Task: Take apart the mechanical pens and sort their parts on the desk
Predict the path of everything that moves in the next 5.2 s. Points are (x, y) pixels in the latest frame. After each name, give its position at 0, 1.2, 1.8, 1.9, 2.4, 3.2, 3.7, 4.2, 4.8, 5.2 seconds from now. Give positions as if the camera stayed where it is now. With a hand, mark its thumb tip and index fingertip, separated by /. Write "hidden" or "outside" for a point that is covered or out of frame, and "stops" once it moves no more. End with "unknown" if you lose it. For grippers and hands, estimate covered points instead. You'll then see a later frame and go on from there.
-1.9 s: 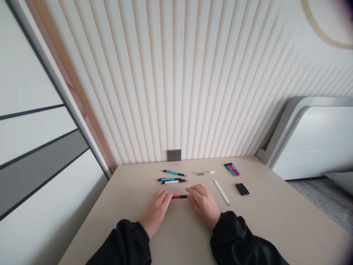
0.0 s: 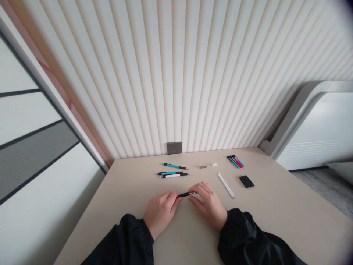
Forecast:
black pen grip section: (184, 194) (182, 193) (184, 195) (184, 195) (184, 195) (186, 199) (187, 200) (186, 201) (189, 200) (190, 200)
silver cone pen tip: (192, 192) (193, 189) hidden hidden hidden (200, 168) stops
right hand: (190, 197)/(188, 193) (195, 191)/(191, 190) (199, 167)/(195, 163) (199, 167)/(194, 164) (199, 177)/(192, 175) (192, 197)/(193, 207) (193, 200)/(189, 200) (191, 202)/(189, 202) (191, 202)/(187, 196) (192, 203)/(188, 198)

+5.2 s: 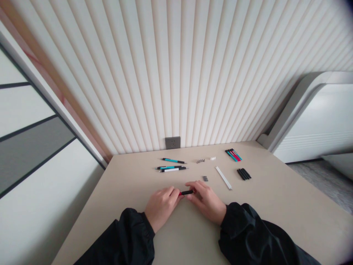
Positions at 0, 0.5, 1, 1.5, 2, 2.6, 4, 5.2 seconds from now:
black pen grip section: (188, 192) (186, 192) (190, 183) (197, 178) (202, 189) (221, 178) (216, 181) (215, 181)
small metal spring: hidden hidden hidden (190, 181) (201, 178) (212, 175) (208, 177) (207, 178)
left hand: (181, 196)/(176, 198) (181, 196)/(177, 197) (173, 191)/(177, 189) (173, 192)/(175, 193) (174, 194)/(177, 192) (172, 193)/(175, 194) stops
right hand: (190, 195)/(187, 191) (191, 193)/(186, 192) (196, 183)/(194, 181) (203, 176)/(200, 174) (196, 187)/(192, 187) (215, 176)/(216, 180) (212, 180)/(213, 184) (210, 180)/(208, 176)

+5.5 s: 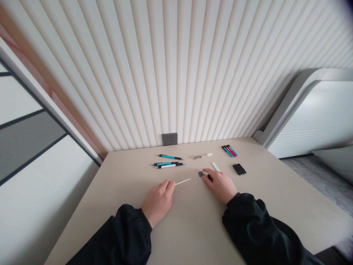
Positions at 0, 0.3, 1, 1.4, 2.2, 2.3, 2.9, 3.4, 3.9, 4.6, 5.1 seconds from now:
black pen grip section: (210, 177) hidden hidden hidden hidden hidden (212, 176) (213, 177) (212, 178) (211, 177) (225, 174)
right hand: (205, 177)/(203, 172) (210, 173)/(204, 169) (201, 176)/(198, 171) (202, 176)/(200, 170) (204, 177)/(201, 171) (205, 177)/(201, 171) (207, 177)/(204, 173) (207, 176)/(205, 174) (206, 177)/(204, 176) (204, 176)/(202, 172) (219, 169)/(213, 155)

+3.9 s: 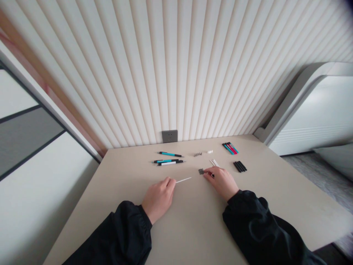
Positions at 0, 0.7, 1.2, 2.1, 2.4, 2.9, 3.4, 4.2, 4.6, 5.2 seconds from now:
black pen grip section: (212, 175) (211, 174) (226, 171) (247, 166) (245, 165) stops
white ink refill: (184, 180) (184, 180) (183, 180) (183, 180) (183, 180) (183, 179) (183, 179) (185, 185) (212, 161) (220, 167)
left hand: (170, 187)/(172, 190) (171, 187)/(173, 189) (171, 187)/(173, 190) (171, 186)/(173, 189) (171, 186)/(173, 189) (171, 186)/(173, 189) (171, 186)/(173, 189) (174, 186)/(174, 189) (173, 186)/(176, 182) (173, 187)/(175, 189)
right hand: (206, 174)/(204, 173) (204, 173)/(202, 169) (220, 166)/(214, 152) (250, 161)/(245, 156) (247, 165)/(244, 161) (248, 164)/(245, 161) (247, 162)/(244, 159) (194, 187)/(190, 184) (220, 167)/(217, 170) (224, 170)/(224, 167)

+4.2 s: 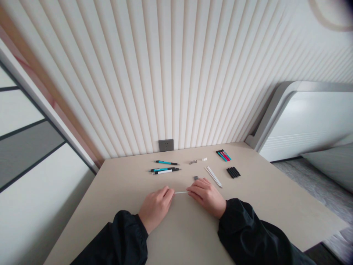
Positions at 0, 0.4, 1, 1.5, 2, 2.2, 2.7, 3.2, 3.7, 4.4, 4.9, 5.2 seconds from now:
pink pen barrel with black clicker: hidden hidden hidden hidden hidden hidden hidden hidden hidden (166, 188) (177, 185) (177, 186)
white ink refill: (181, 192) (207, 168) (215, 174) (213, 171) (212, 170) (212, 170) (213, 172) (213, 172) (213, 172) (216, 175) stops
left hand: (171, 194)/(171, 197) (170, 194)/(173, 190) (170, 195)/(172, 198) (170, 195)/(171, 198) (170, 196)/(171, 199) (170, 196)/(171, 199) (170, 196)/(171, 199) (170, 196)/(172, 199) (170, 194)/(175, 189) (160, 186)/(162, 180) (176, 193)/(178, 194) (178, 195)/(181, 198)
right hand: (190, 194)/(187, 192) (214, 174)/(212, 177) (219, 176)/(219, 174) (215, 175)/(213, 170) (216, 176)/(212, 172) (216, 176)/(212, 173) (215, 176)/(211, 170) (215, 176)/(212, 171) (215, 176)/(212, 171) (172, 194)/(167, 187) (182, 184)/(182, 174) (179, 188)/(177, 187)

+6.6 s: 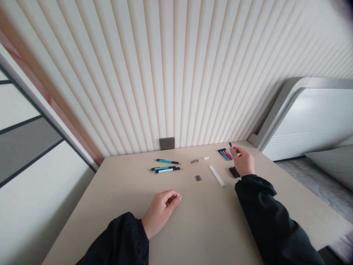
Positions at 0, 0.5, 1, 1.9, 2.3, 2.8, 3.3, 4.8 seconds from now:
pink pen barrel with black clicker: (232, 148) (239, 155) (235, 153) (231, 154) stops
small white plastic click piece: (179, 195) (179, 195) (179, 195) (179, 194) (179, 196) (199, 170) (213, 152) (209, 156)
left hand: (181, 197)/(180, 205) (181, 197)/(181, 205) (182, 197)/(181, 205) (181, 198)/(182, 196) (181, 199)/(180, 201) (180, 198)/(179, 200) (181, 200)/(182, 203) (181, 201)/(182, 205)
right hand: (232, 151)/(231, 150) (239, 158)/(242, 156) (239, 159)/(238, 157) (240, 157)/(237, 154) (203, 178)/(197, 175) (180, 200)/(177, 198) (213, 153)/(212, 154) (211, 159)/(208, 155)

